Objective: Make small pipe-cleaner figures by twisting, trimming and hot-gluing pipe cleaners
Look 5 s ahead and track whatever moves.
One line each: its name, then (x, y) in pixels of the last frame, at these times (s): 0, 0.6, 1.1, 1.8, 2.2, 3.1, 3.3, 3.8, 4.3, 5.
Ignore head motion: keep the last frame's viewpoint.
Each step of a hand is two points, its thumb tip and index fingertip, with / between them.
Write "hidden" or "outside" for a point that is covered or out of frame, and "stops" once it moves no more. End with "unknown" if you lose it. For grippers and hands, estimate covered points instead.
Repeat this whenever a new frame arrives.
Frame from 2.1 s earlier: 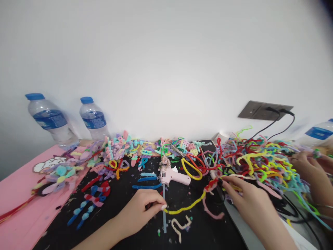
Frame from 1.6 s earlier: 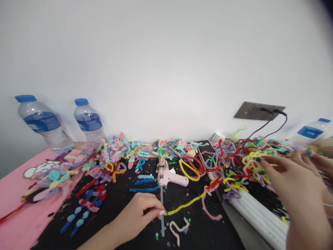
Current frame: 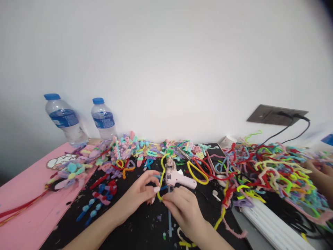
long yellow pipe cleaner: (162, 174) (150, 166) (147, 165) (148, 167) (146, 170) (146, 170) (145, 169) (144, 168) (145, 168) (147, 168)
left hand: (159, 185)/(160, 174) (161, 187)/(157, 198) (162, 189)/(155, 200) (163, 193)/(156, 202) (163, 193)/(156, 202) (160, 187)/(155, 199) (160, 186)/(155, 198) (157, 188)/(150, 200) (158, 189)/(152, 201) (159, 191)/(152, 201)
right hand: (167, 200)/(163, 201) (166, 197)/(165, 198) (170, 193)/(170, 197) (172, 197)/(174, 201) (173, 199)/(175, 202) (171, 195)/(172, 201) (171, 196)/(172, 203) (167, 201)/(171, 204) (170, 200)/(172, 210) (165, 206)/(169, 208)

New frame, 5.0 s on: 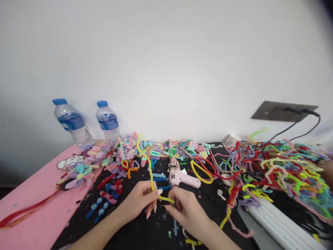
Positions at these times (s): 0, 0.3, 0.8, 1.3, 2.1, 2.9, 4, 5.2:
long yellow pipe cleaner: (150, 168) (143, 169) (145, 171) (168, 187) (185, 201) (186, 192) (184, 186) (189, 180)
left hand: (163, 190)/(156, 200) (154, 175)/(152, 187) (137, 161)/(137, 166) (157, 181)/(156, 182) (164, 198)/(158, 204) (161, 191)/(152, 198) (149, 174)/(154, 188) (150, 179)/(140, 191)
right hand: (169, 205)/(174, 207) (171, 199)/(175, 208) (176, 191)/(181, 197) (174, 197)/(175, 181) (169, 197)/(176, 210) (176, 187)/(183, 201) (180, 180)/(185, 194) (187, 176)/(191, 187)

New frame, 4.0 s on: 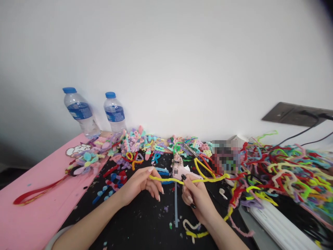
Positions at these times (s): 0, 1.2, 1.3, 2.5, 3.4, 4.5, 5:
long yellow pipe cleaner: (188, 182) (193, 177) (194, 177) (181, 190) (178, 189) (170, 198) (183, 183)
left hand: (155, 167)/(159, 182) (155, 173)/(145, 183) (156, 175)/(147, 185) (168, 187)/(167, 191) (170, 201)/(159, 205) (158, 241)/(146, 244) (167, 197)/(156, 203)
right hand: (184, 176)/(189, 189) (191, 173)/(194, 184) (192, 172)/(195, 183) (170, 188)/(177, 197) (174, 188)/(177, 195) (166, 202)/(168, 200) (182, 178)/(184, 187)

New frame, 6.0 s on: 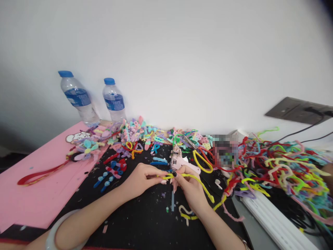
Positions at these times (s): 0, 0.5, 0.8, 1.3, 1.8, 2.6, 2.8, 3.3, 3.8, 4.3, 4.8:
long yellow pipe cleaner: (183, 175) (184, 174) (184, 174) (184, 176) (184, 174) (183, 190) (185, 186) (186, 180) (189, 179) (189, 178) (186, 175)
left hand: (165, 180)/(168, 175) (162, 176)/(166, 174) (160, 175)/(165, 174) (162, 179)/(162, 184) (162, 177)/(164, 179) (166, 192)/(159, 200) (168, 195)/(159, 199) (170, 195)/(159, 198) (170, 190)/(158, 194) (169, 193)/(155, 194) (167, 191)/(156, 195)
right hand: (175, 172)/(177, 177) (178, 170)/(179, 178) (179, 170)/(179, 177) (177, 171)/(179, 178) (178, 170)/(180, 177) (165, 189)/(173, 196) (168, 184)/(175, 197) (175, 176)/(182, 190) (182, 174)/(188, 188) (182, 173)/(189, 187) (185, 170)/(187, 184)

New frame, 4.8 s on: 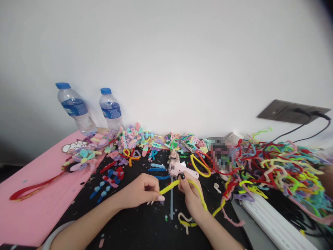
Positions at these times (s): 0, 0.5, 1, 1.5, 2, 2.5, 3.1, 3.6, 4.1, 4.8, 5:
long yellow pipe cleaner: (183, 181) (190, 172) (178, 181) (168, 177) (173, 175) (174, 175) (159, 149) (169, 163) (170, 162) (164, 155) (154, 146)
pale pink hot glue gun: (179, 168) (179, 168) (179, 168) (179, 168) (179, 168) (179, 168) (179, 169) (178, 169) (182, 168) (188, 166) (183, 168)
left hand: (165, 199)/(153, 203) (162, 185)/(159, 188) (163, 186)/(162, 193) (153, 164)/(154, 167) (157, 171)/(159, 175) (157, 174)/(158, 180) (144, 157)/(146, 158) (156, 166)/(155, 169) (156, 166)/(154, 170) (147, 159)/(147, 163) (142, 156)/(143, 160)
right hand: (182, 176)/(184, 190) (191, 169)/(191, 180) (177, 177)/(179, 190) (179, 176)/(181, 189) (182, 172)/(183, 184) (182, 171)/(183, 183) (187, 176)/(183, 162) (189, 177)/(181, 163) (192, 175)/(187, 161) (186, 170)/(185, 168) (182, 173)/(181, 172)

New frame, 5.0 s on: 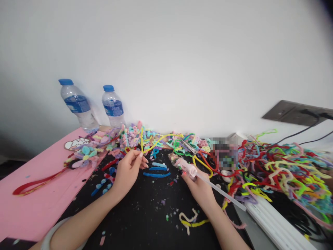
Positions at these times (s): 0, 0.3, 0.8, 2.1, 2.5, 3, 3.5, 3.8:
long yellow pipe cleaner: (156, 144) (167, 152) (168, 157) stops
left hand: (144, 155)/(145, 158) (151, 164)/(152, 168) (152, 167)/(154, 171) (150, 166)/(154, 168) stops
right hand: (184, 173)/(183, 172) (177, 180)/(174, 174) (177, 179)/(173, 170) (178, 177)/(175, 170) (177, 179)/(173, 172) (179, 178)/(175, 171) (181, 174)/(179, 173) (178, 178)/(174, 172)

